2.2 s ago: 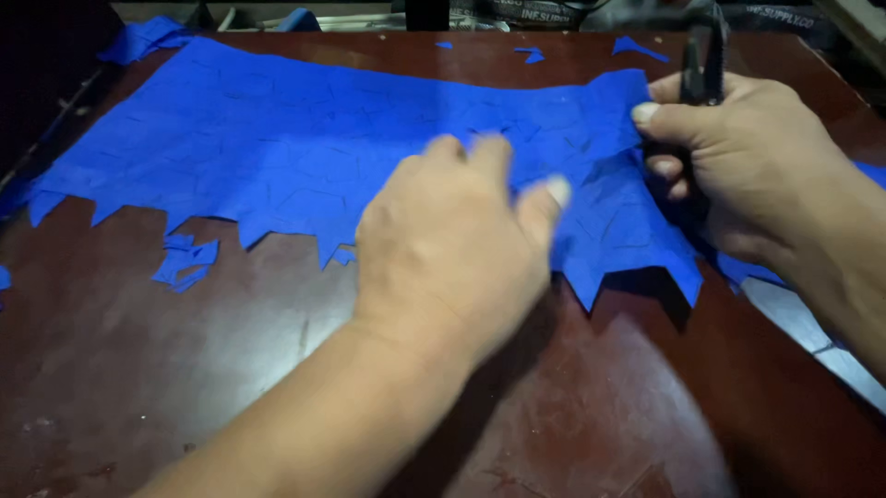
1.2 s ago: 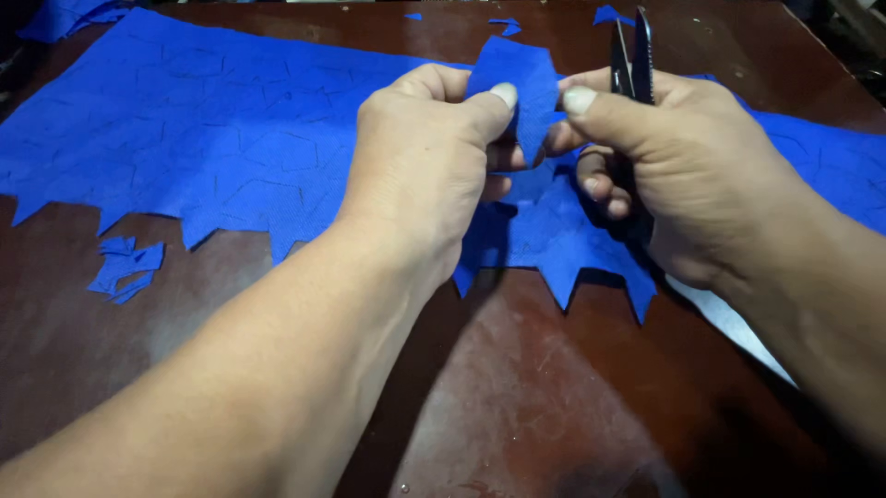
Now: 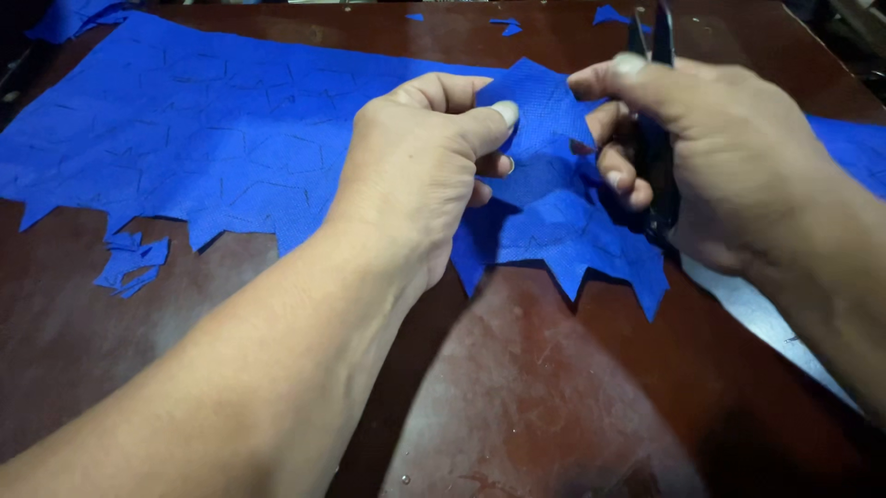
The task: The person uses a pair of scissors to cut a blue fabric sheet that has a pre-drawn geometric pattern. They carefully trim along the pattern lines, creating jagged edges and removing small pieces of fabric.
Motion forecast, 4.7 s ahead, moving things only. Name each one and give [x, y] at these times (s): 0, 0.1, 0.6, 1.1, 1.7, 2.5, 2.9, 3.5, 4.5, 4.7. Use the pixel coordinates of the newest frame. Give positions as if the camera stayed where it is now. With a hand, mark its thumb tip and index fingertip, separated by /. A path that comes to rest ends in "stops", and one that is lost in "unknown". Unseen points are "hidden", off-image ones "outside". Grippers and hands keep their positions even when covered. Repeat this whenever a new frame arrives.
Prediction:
black scissors: [656, 138] [656, 146] [667, 112] [666, 111] [657, 146] [572, 219] stops
small blue fabric piece: [534, 111] [536, 111] [566, 96] [554, 117] [533, 107] [510, 84] [510, 83] [513, 87] [522, 92] [523, 93]
left hand: [516, 106]/[504, 101] [523, 118]/[510, 103] [484, 83]/[492, 96] [499, 60]/[500, 89] [506, 112]/[481, 110] [499, 91]/[471, 113] [508, 97]/[475, 109] [506, 91]/[474, 112] [516, 101]/[498, 120] [517, 101]/[498, 123]
right hand: [591, 70]/[572, 88] [602, 76]/[582, 92] [591, 127]/[613, 101] [592, 145]/[609, 107] [671, 52]/[593, 87] [551, 145]/[506, 181] [554, 157]/[536, 201] [552, 157]/[537, 185] [557, 157]/[547, 194] [556, 162]/[544, 204]

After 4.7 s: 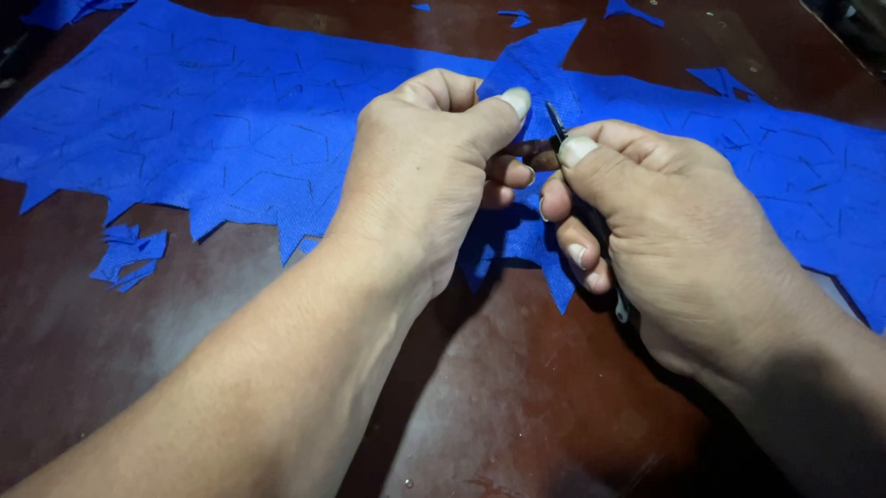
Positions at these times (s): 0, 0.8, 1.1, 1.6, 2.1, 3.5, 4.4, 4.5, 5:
black scissors: [588, 217] [607, 217] [614, 220] [599, 227] [595, 222] [626, 224] [605, 224] stops
small blue fabric piece: [534, 82] [525, 97] [537, 96] [540, 107] [535, 94] [535, 105] stops
left hand: [527, 90]/[508, 113] [502, 88]/[492, 104] [521, 97]/[503, 103] [520, 93]/[503, 106] [527, 103]/[505, 109] [509, 109]/[500, 108] [517, 106]/[502, 113] [520, 104]/[504, 113] [505, 103]/[487, 108]
right hand: [567, 154]/[555, 198] [585, 141]/[534, 160] [585, 144]/[531, 176] [573, 151]/[530, 186] [570, 159]/[559, 208] [603, 147]/[553, 177] [572, 151]/[529, 193] [567, 154]/[549, 208] [568, 157]/[531, 215]

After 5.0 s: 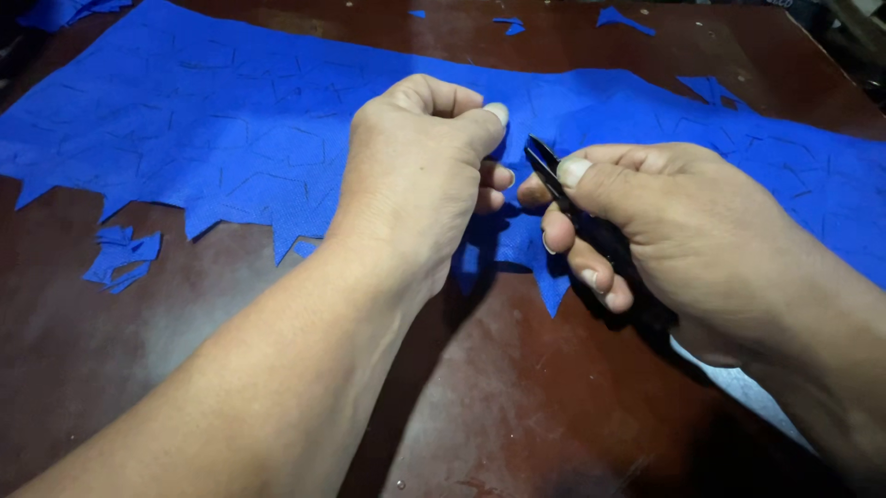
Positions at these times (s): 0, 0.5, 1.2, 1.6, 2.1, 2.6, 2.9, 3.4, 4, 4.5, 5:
black scissors: [595, 232] [593, 227] [592, 226] [611, 226] [615, 231] [611, 232] [608, 232] [618, 231] [592, 220] stops
small blue fabric piece: [533, 116] [528, 102] [533, 100] [525, 97] [545, 119] [546, 123] [548, 122] [537, 112] [532, 101] stops
left hand: [501, 108]/[484, 113] [514, 116]/[493, 110] [526, 115]/[498, 116] [514, 113]/[497, 114] [523, 114]/[507, 125] [525, 120]/[505, 132] [528, 121]/[505, 132] [511, 116]/[496, 109] [512, 115]/[496, 111] [518, 111]/[499, 118] [520, 110]/[500, 121]
right hand: [562, 161]/[526, 218] [570, 153]/[557, 216] [560, 156]/[563, 190] [580, 148]/[550, 180] [577, 158]/[564, 238] [569, 161]/[548, 204] [564, 166]/[543, 209] [582, 153]/[546, 196] [563, 151]/[554, 198] [567, 145]/[557, 211] [562, 149]/[557, 212]

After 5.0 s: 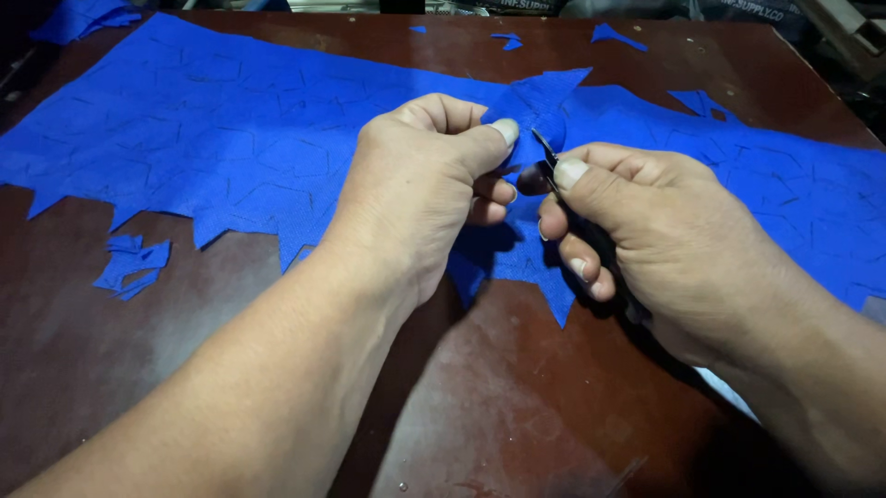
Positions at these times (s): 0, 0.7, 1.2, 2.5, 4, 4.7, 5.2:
right hand: [557, 161]/[553, 221] [560, 160]/[551, 222] [566, 160]/[559, 208] [559, 162]/[553, 212] [568, 164]/[556, 215] [568, 162]/[555, 201] [574, 160]/[551, 194]

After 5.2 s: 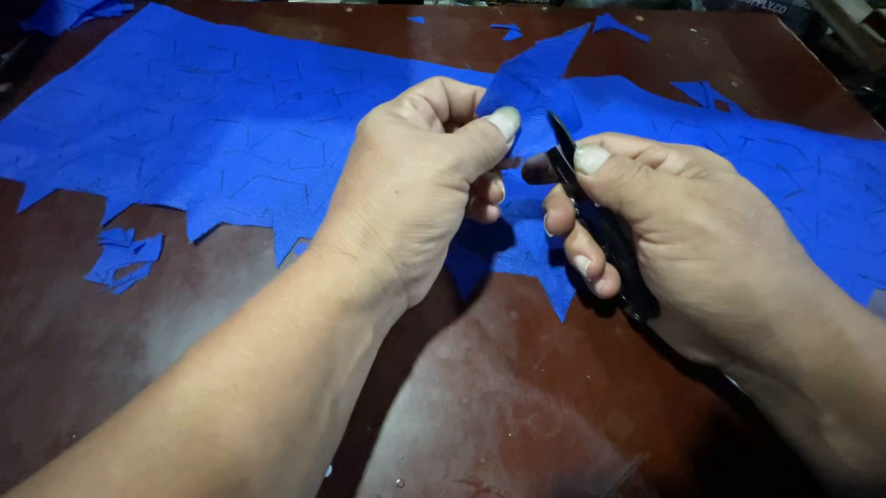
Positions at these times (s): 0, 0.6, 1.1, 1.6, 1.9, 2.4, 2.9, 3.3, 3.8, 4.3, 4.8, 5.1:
black scissors: [602, 224] [599, 229] [597, 230] [597, 232] [598, 229] [599, 227] [598, 227] [600, 225] [599, 226] [623, 213] [626, 227] [623, 230]
small blue fabric piece: [530, 97] [543, 111] [545, 113] [543, 112] [551, 119] [548, 110] [547, 114] [550, 112] [552, 116] [526, 111] [540, 131] [539, 131]
left hand: [517, 112]/[503, 125] [525, 125]/[508, 134] [521, 117]/[506, 134] [521, 119]/[504, 128] [529, 131]/[519, 126] [531, 133]/[507, 129] [534, 122]/[516, 139] [536, 120]/[513, 146] [538, 124]/[519, 146] [503, 116]/[485, 118] [513, 114]/[513, 118] [511, 115]/[512, 129]
right hand: [574, 150]/[551, 185] [565, 155]/[558, 211] [563, 161]/[563, 209] [560, 163]/[561, 210] [561, 160]/[552, 198] [568, 154]/[557, 195] [569, 153]/[567, 196] [570, 148]/[569, 184] [569, 150]/[573, 181] [595, 146]/[555, 162] [593, 152]/[557, 187] [584, 161]/[567, 217]

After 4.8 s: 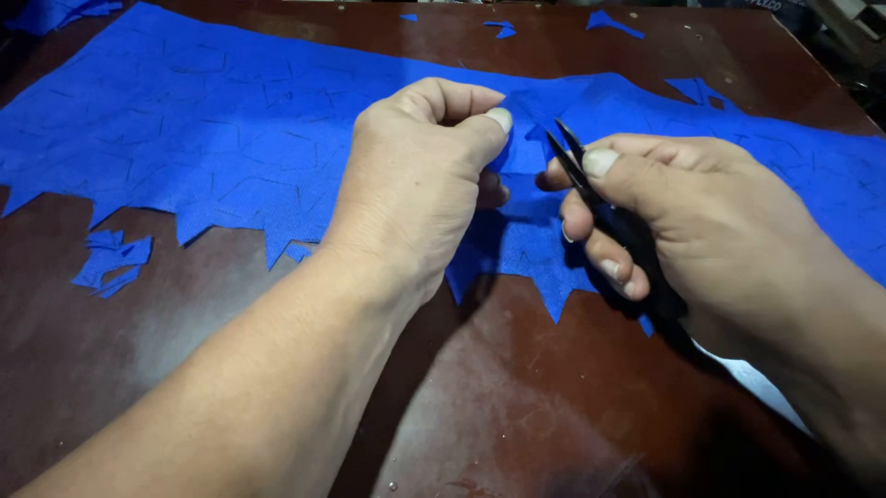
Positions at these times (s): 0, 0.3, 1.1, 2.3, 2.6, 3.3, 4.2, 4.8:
black scissors: [620, 227] [617, 230] [601, 225] [604, 225] [603, 223] [603, 226] [597, 219] [614, 219]
small blue fabric piece: [533, 130] [532, 130] [539, 152] [542, 155] [546, 155] [539, 161] [533, 158] [489, 119]
left hand: [506, 113]/[506, 117] [504, 114]/[505, 128] [523, 129]/[526, 132] [529, 141]/[524, 127] [527, 151]/[527, 133] [521, 150]/[530, 137] [520, 149]/[529, 141] [472, 93]/[460, 113]
right hand: [586, 151]/[551, 187] [577, 160]/[561, 217] [563, 158]/[565, 216] [574, 157]/[582, 199] [572, 155]/[573, 203] [575, 159]/[571, 197] [562, 156]/[564, 183] [589, 152]/[546, 180]

